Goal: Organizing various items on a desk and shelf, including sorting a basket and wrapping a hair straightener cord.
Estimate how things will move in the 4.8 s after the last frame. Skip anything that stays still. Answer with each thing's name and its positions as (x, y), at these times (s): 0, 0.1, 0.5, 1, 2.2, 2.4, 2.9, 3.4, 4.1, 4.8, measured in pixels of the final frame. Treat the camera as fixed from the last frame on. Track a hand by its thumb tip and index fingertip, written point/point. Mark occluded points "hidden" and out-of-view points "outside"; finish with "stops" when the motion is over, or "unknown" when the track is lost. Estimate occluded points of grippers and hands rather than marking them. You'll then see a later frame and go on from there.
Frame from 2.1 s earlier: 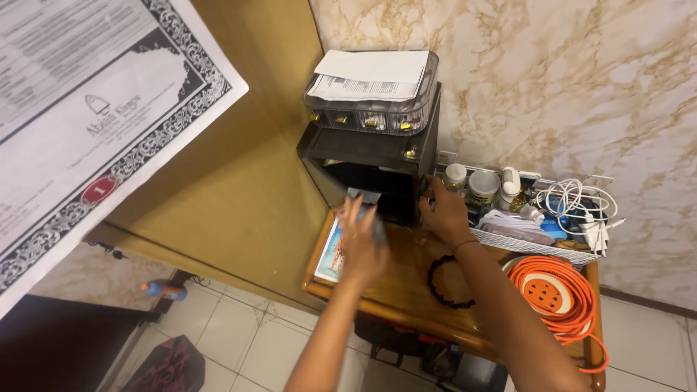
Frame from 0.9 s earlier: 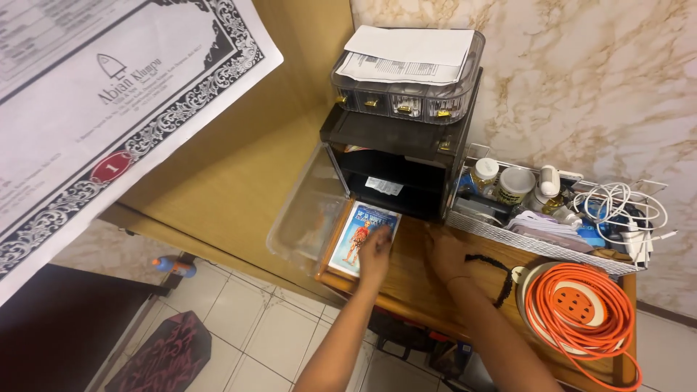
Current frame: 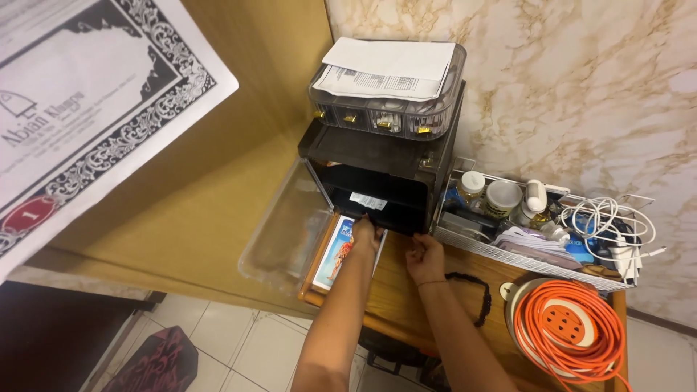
clear plastic organizer door: (285, 231) (285, 231) (285, 231) (285, 231) (285, 231) (285, 231) (285, 231) (291, 235) (323, 231) (359, 200)
left hand: (366, 213)/(369, 213) (365, 214)/(369, 214) (367, 213)/(370, 212) (366, 216)/(365, 215) (431, 267)/(434, 275) (443, 260)/(446, 258) (424, 260)/(428, 263) (268, 322)/(256, 315) (337, 307)/(327, 273) (402, 226)/(396, 198)
right hand: (415, 234)/(421, 235) (415, 235)/(422, 236) (414, 231)/(415, 231) (407, 236)/(425, 234) (386, 185)/(386, 188) (384, 185)/(380, 181) (386, 192)/(383, 187) (259, 303)/(264, 262) (333, 275)/(333, 264) (414, 204)/(437, 195)

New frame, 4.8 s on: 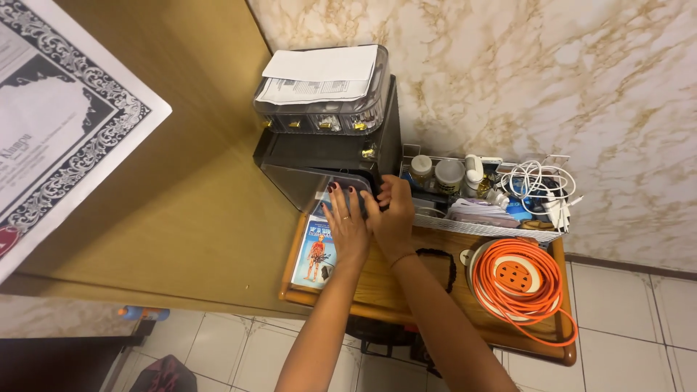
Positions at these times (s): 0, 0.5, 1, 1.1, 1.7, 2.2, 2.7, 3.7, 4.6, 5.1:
black wavy headband: (436, 269) (436, 269) (436, 269) (436, 269) (436, 269) (436, 269) (424, 271) (414, 176) stops
left hand: (364, 214)/(352, 188) (369, 214)/(357, 180) (364, 215)/(354, 187) (365, 214)/(355, 183) (363, 196)/(357, 168) (360, 195)/(356, 164) (362, 197)/(354, 167) (407, 220)/(405, 202) (416, 225)/(416, 208) (417, 250)/(419, 246)
right hand: (366, 191)/(383, 179) (373, 196)/(388, 169) (387, 225)/(390, 226) (373, 233)/(379, 229) (369, 219)/(374, 217) (400, 263)/(407, 273) (415, 299)/(408, 286) (411, 163)/(418, 159) (411, 166)/(418, 141) (426, 218)/(424, 220)

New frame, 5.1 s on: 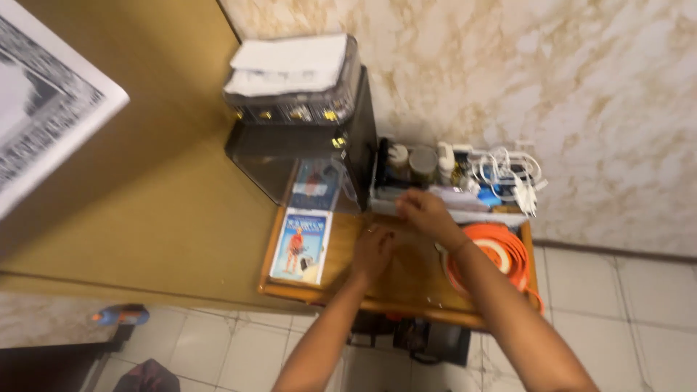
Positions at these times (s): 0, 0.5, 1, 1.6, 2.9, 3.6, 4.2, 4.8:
black and pink corded hair straightener: hidden hidden hidden hidden (366, 275) (350, 287) (344, 268) (346, 319)
left hand: (392, 237)/(394, 233) (377, 294)/(386, 291) (361, 320)/(368, 314) (367, 310)/(368, 291) (365, 289)/(366, 296) (348, 298)/(353, 294) (338, 280)/(330, 271) (329, 334)/(322, 319)
right hand: (399, 204)/(398, 207) (400, 330)/(400, 342) (416, 324)/(417, 320) (381, 310)/(402, 289) (385, 301)/(397, 279) (382, 294)/(393, 273) (381, 291)/(391, 269) (377, 300)/(390, 276)

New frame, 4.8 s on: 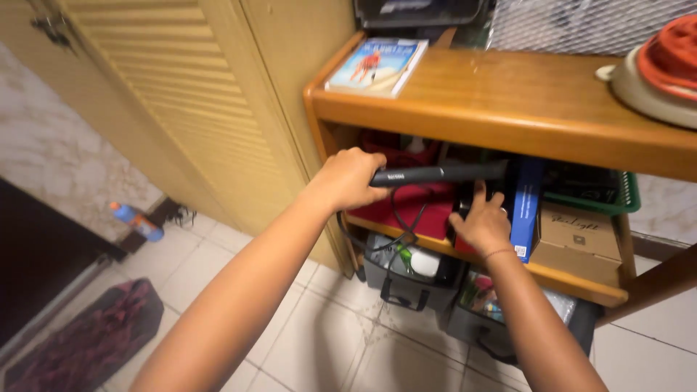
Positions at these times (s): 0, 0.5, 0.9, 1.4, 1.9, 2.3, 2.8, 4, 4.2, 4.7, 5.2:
black and pink corded hair straightener: (419, 175) (401, 146) (415, 135) (366, 181) (325, 238) (366, 233) (332, 231) (383, 240) (386, 226) (381, 246) (239, 144)
left hand: (387, 192)/(381, 172) (364, 176)/(341, 172) (377, 160)/(373, 163) (329, 180)/(337, 183) (310, 253)/(341, 256) (356, 263)/(364, 270) (314, 283)/(323, 275) (385, 312)/(405, 264) (407, 289)/(390, 230) (406, 288)/(396, 291) (286, 178)/(281, 177)
right hand: (454, 216)/(482, 183) (357, 286)/(360, 294) (352, 323)/(336, 252) (349, 319)/(336, 326) (429, 335)/(444, 343) (386, 253)/(367, 254) (428, 252)/(436, 271) (378, 200)/(383, 199) (370, 207)/(378, 204) (362, 173)/(381, 195) (405, 336)/(415, 347)

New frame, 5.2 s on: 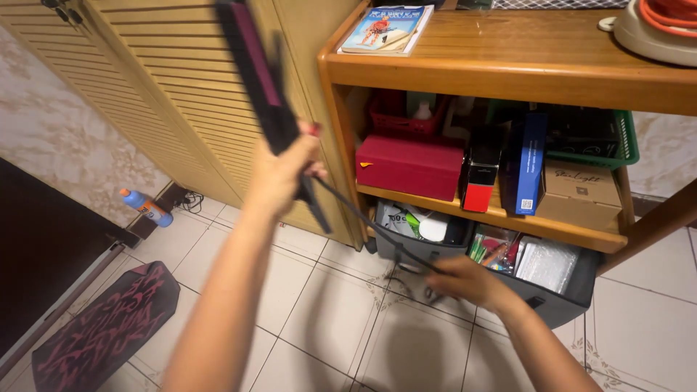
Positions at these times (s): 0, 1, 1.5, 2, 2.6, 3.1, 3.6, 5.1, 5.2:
black and pink corded hair straightener: (270, 103) (267, 114) (460, 135) (410, 205) (398, 183) (428, 196) (400, 173) (450, 219) (450, 208)
left hand: (319, 131)/(313, 131) (305, 150)/(306, 149) (464, 178)/(456, 172) (383, 201)/(395, 199) (372, 178)/(375, 178) (416, 219)/(410, 200) (390, 211)/(387, 175) (435, 245)/(440, 194) (444, 238)/(463, 168)
right hand: (427, 282)/(436, 291) (537, 374)/(523, 341) (386, 257)/(388, 264) (519, 169)/(531, 175) (462, 248)/(461, 247) (425, 183)/(433, 196) (460, 249)/(484, 256) (420, 177)/(435, 196) (425, 183)/(438, 207)

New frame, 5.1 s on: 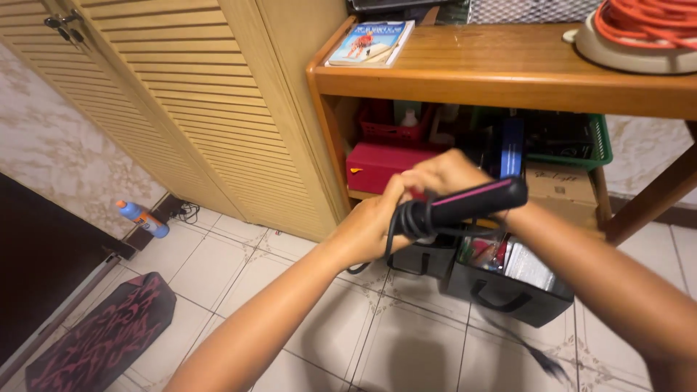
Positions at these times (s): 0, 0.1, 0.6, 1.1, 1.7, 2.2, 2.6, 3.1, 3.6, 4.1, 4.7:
black and pink corded hair straightener: (430, 215) (429, 204) (377, 194) (409, 216) (383, 180) (420, 249) (364, 170) (371, 171) (397, 183) stops
left hand: (415, 238)/(418, 190) (423, 231)/(436, 165) (354, 205)/(371, 186) (397, 253)/(396, 204) (382, 213)/(382, 158) (385, 262)/(420, 230) (386, 190)/(343, 136) (413, 179)/(380, 164) (428, 198)/(407, 176) (424, 194)/(419, 176) (421, 202)/(414, 180)
right hand: (401, 177)/(417, 194) (407, 182)/(420, 205) (434, 202)/(426, 191) (408, 232)/(422, 230) (420, 242)/(417, 231) (412, 234)/(416, 217) (414, 193)/(430, 197) (405, 203)/(396, 207) (443, 151)/(441, 157) (431, 164)/(427, 170) (420, 179)/(418, 184)

